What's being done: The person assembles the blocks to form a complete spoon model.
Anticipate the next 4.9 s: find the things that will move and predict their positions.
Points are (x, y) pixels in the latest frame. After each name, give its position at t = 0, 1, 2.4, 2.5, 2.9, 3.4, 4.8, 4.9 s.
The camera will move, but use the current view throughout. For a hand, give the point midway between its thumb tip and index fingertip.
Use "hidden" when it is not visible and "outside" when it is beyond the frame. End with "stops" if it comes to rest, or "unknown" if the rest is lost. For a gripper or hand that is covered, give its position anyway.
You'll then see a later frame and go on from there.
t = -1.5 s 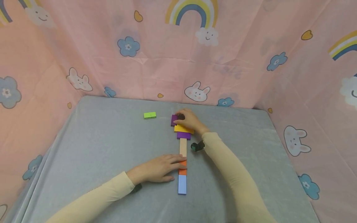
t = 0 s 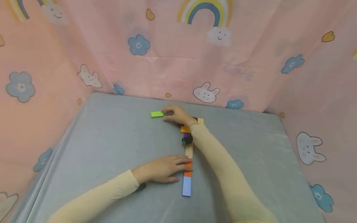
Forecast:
lime green block: (157, 114) (157, 113) (191, 110) (192, 111) (193, 113) stops
right hand: (167, 115) (167, 113) (201, 112) stops

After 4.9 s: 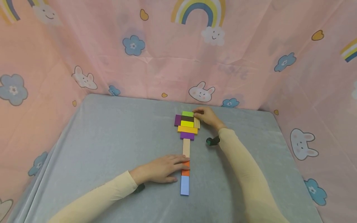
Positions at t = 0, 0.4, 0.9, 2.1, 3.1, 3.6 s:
left hand: (189, 173) (189, 172) (180, 155) (146, 121) unknown
right hand: (198, 113) (198, 113) (205, 112) (234, 127) (232, 130) (230, 132)

